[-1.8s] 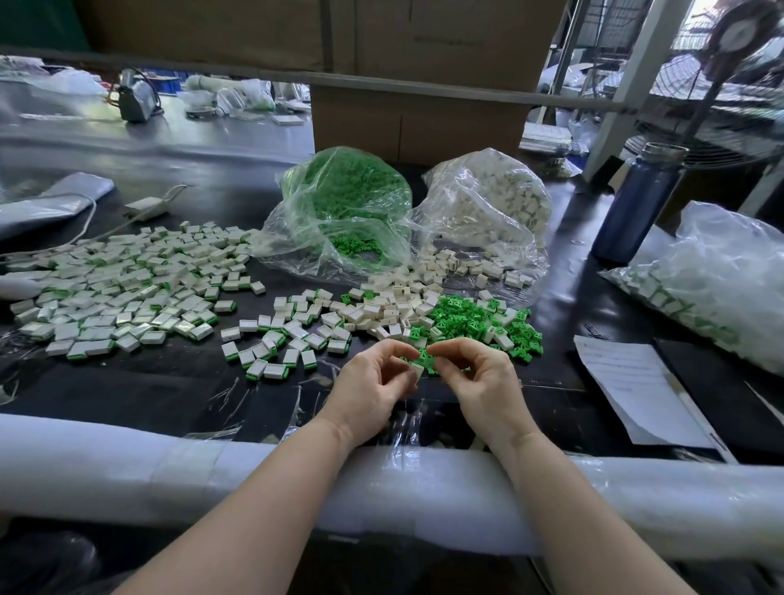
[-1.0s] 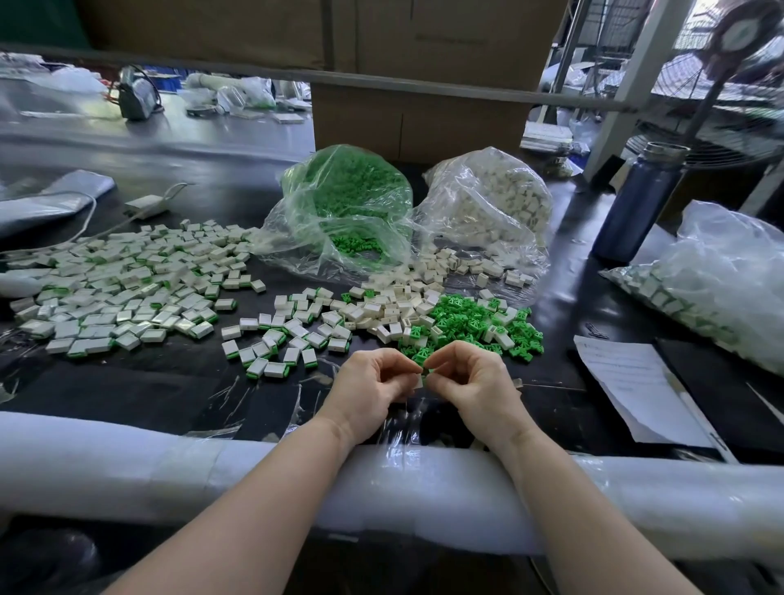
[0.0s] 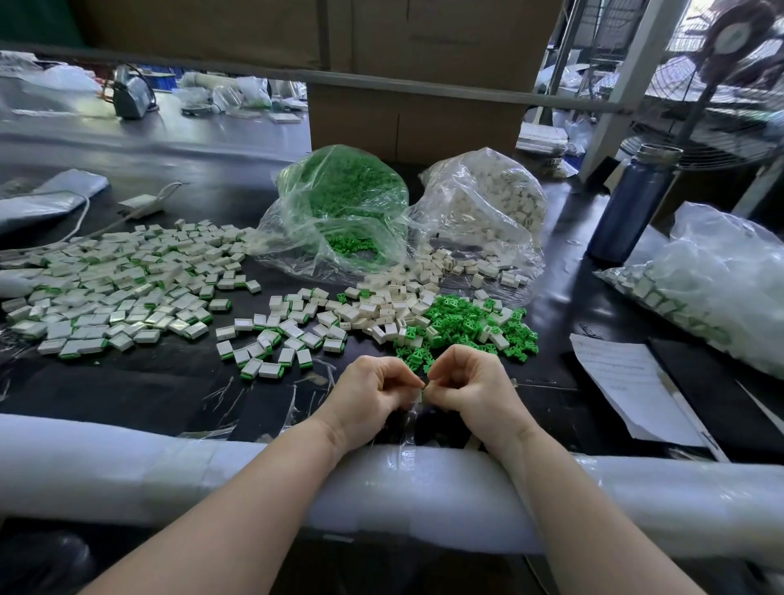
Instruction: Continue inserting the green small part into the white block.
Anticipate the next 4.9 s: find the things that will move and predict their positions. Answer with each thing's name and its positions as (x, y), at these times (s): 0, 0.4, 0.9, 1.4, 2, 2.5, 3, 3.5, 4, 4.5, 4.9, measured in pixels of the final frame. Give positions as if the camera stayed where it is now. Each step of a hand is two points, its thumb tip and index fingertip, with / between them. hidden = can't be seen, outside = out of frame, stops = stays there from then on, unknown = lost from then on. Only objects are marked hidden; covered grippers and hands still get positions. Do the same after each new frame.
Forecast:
white plastic block: (418, 396) (417, 387) (417, 376) (416, 382) (416, 373) (410, 371) hidden hidden hidden hidden (409, 373)
left hand: (420, 392)/(427, 391) (420, 389)/(428, 388) (414, 367)/(418, 368) (415, 375)/(419, 371) (417, 370)/(424, 363) (414, 368)/(423, 363) (420, 377)/(430, 370) (417, 385)/(431, 378) (416, 384)/(427, 379) (422, 375)/(427, 371) (418, 372)/(417, 369)
right hand: (421, 396)/(429, 381) (418, 391)/(426, 381) (418, 368)/(420, 369) (417, 374)/(421, 384) (414, 369)/(420, 373) (418, 356)/(408, 361) (409, 366)/(402, 375) (409, 369)/(398, 385) (410, 369)/(398, 383) (411, 359)/(402, 378) (415, 368)/(419, 367)

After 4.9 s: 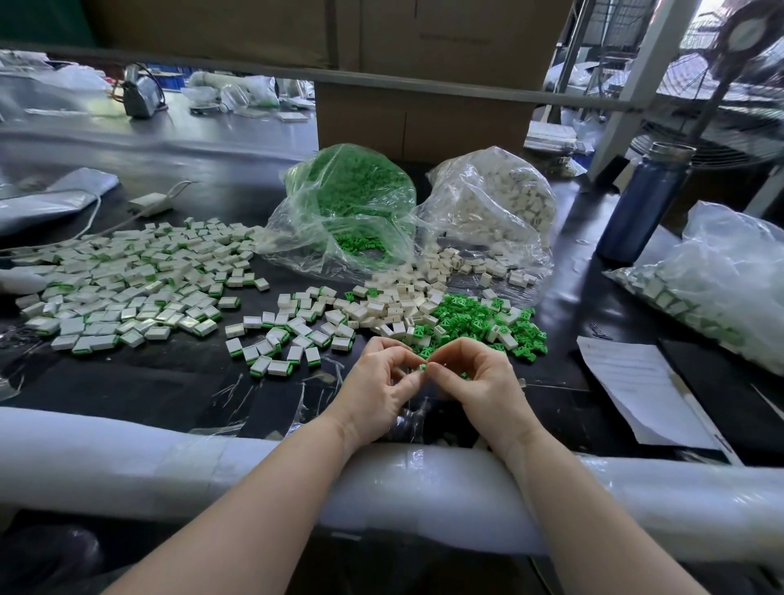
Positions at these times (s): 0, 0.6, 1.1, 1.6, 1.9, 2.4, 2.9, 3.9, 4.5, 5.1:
white plastic block: (418, 372) (365, 342) hidden hidden hidden hidden hidden (346, 353) stops
small green plastic insert: (423, 367) (371, 339) hidden hidden hidden hidden hidden hidden hidden hidden
white plastic block: hidden hidden hidden hidden hidden hidden (393, 349) (420, 367) (421, 374) (424, 381)
small green plastic insert: hidden hidden hidden hidden hidden hidden (409, 363) (430, 365) (429, 370) (431, 372)
left hand: (426, 370)/(425, 368) (367, 342)/(369, 322) (382, 355)/(355, 337) (384, 355)/(358, 334) (388, 356)/(361, 327) (401, 354)/(398, 331) (394, 349)/(392, 349) (425, 365)/(428, 361) (419, 370)/(426, 361) (423, 375)/(429, 369)
right hand: (424, 367)/(428, 366) (493, 348)/(492, 337) (493, 349)/(493, 333) (493, 347)/(488, 335) (488, 347)/(481, 332) (455, 346)/(461, 342) (412, 370)/(400, 344) (431, 366)/(428, 361) (427, 373)/(428, 368) (427, 379)/(433, 373)

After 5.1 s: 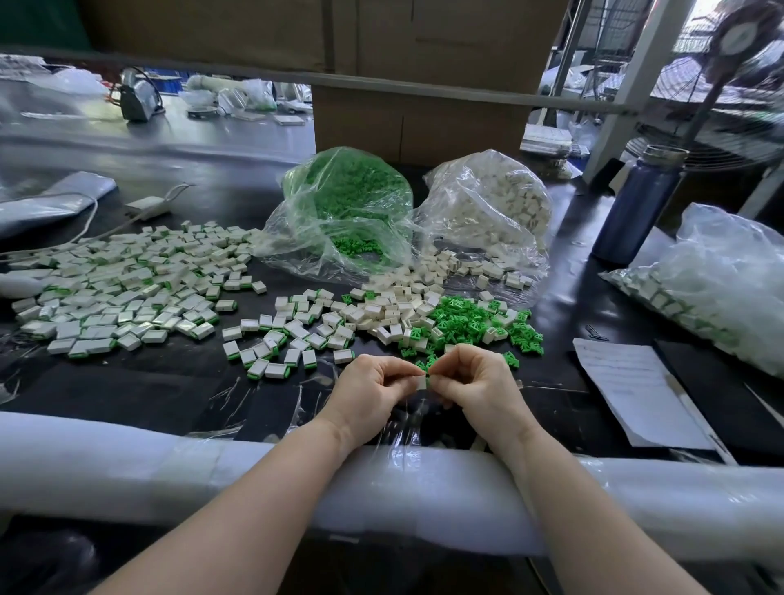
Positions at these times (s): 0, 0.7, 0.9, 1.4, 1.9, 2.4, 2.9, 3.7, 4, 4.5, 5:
white plastic block: (421, 383) (426, 362) (425, 366) (425, 378) (425, 366) (426, 374) (427, 382) (425, 373) hidden hidden hidden
left hand: (420, 377)/(426, 371) (427, 355)/(436, 354) (422, 361)/(433, 358) (420, 374)/(432, 369) (430, 374)/(431, 363) (427, 370)/(431, 370) (427, 379)/(430, 374) (424, 372)/(435, 372) (435, 371)/(441, 365) (438, 380)/(447, 372) (437, 384)/(446, 376)
right hand: (424, 381)/(429, 375) (436, 353)/(436, 369) (431, 357)/(437, 376) (426, 371)/(435, 387) (436, 360)/(435, 363) (430, 367)/(433, 377) (430, 375)/(432, 386) (423, 366)/(428, 372) (425, 353)/(416, 368) (422, 367)/(416, 378) (423, 366)/(420, 383)

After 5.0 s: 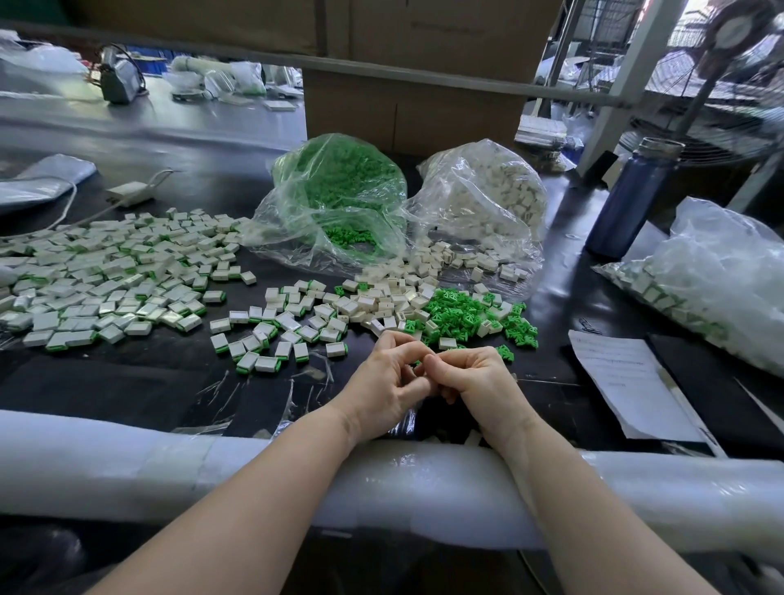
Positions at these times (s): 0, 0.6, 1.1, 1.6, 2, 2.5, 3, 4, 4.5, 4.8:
white plastic block: hidden hidden (417, 365) (421, 362) hidden hidden hidden (345, 342) stops
left hand: (432, 378)/(441, 370) (428, 378)/(440, 371) (427, 362)/(429, 359) (427, 361)/(425, 359) (369, 335)/(369, 312) (375, 348)/(355, 331) (398, 352)/(396, 322) (419, 355)/(414, 355) (419, 358)/(424, 351) (413, 356)/(423, 344)
right hand: (418, 360)/(415, 377) (419, 360)/(413, 375) (424, 345)/(419, 349) (424, 356)/(426, 357) (455, 351)/(456, 338) (446, 347)/(441, 334) (440, 342)/(442, 336) (437, 344)/(434, 343) (436, 349)/(433, 344) (431, 352)/(430, 346)

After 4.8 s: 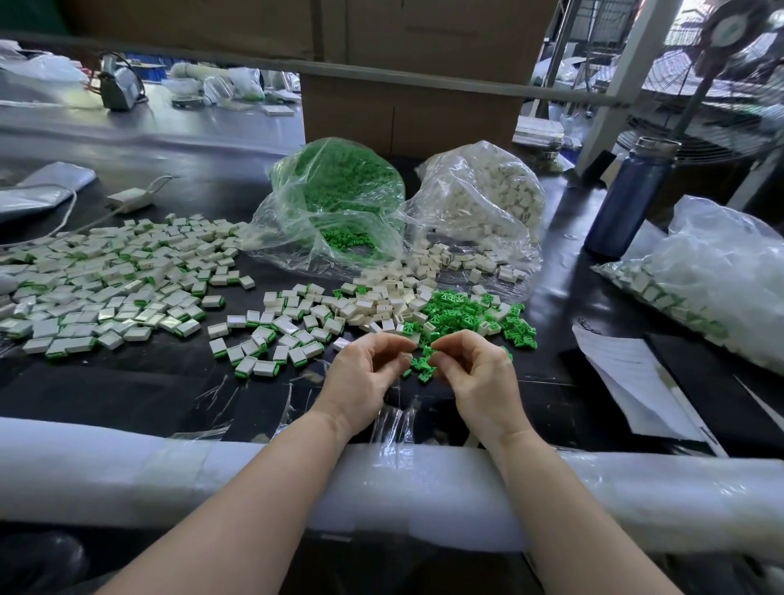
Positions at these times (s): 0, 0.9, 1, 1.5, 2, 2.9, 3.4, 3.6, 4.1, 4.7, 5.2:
white plastic block: (407, 358) (414, 365) (414, 365) (416, 377) (408, 362) (417, 360) (420, 373) (418, 364) (415, 367) hidden hidden
left hand: (411, 358)/(420, 346) (414, 360)/(423, 356) (414, 361)/(426, 357) (414, 368)/(427, 369) (405, 356)/(416, 355) (418, 358)/(424, 359) (418, 367)/(423, 367) (426, 364)/(431, 358) (420, 365)/(429, 359) (422, 379)/(436, 369) (421, 381)/(437, 373)
right hand: (430, 354)/(428, 348) (421, 367)/(421, 354) (422, 366)/(421, 352) (417, 374)/(424, 366) (445, 353)/(432, 342) (427, 352)/(427, 360) (417, 364)/(422, 377) (417, 357)/(424, 364) (422, 347)/(416, 358) (411, 364)/(407, 378) (414, 365)/(413, 383)

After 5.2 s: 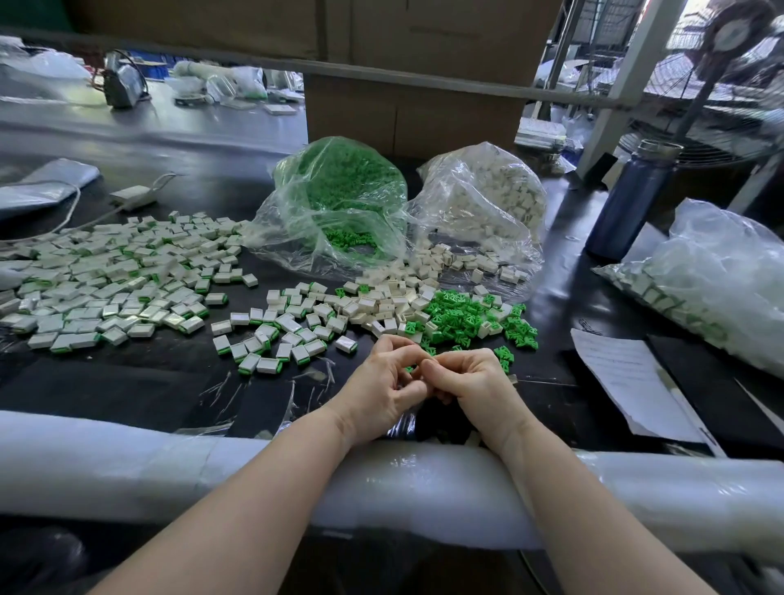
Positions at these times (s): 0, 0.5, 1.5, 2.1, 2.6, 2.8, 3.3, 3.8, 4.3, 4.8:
white plastic block: hidden hidden hidden hidden hidden hidden hidden (398, 360) (414, 366) (419, 368)
small green plastic insert: hidden hidden hidden hidden hidden (427, 373) (429, 368) (431, 358) (425, 361) (425, 362)
left hand: (423, 379)/(439, 372) (422, 364)/(426, 363) (376, 349)/(357, 324) (398, 350)/(369, 303) (400, 342)/(390, 317) (387, 346)/(392, 321) (390, 349)/(398, 335) (394, 347)/(405, 340) (419, 367)/(421, 358) (422, 370)/(424, 363)
right hand: (416, 364)/(415, 382) (421, 360)/(423, 358) (438, 348)/(440, 355) (437, 351)/(438, 358) (435, 352)/(437, 357) (436, 355)/(436, 359) (421, 360)/(425, 351) (434, 352)/(431, 353) (429, 354)/(436, 350) (424, 361)/(429, 356)

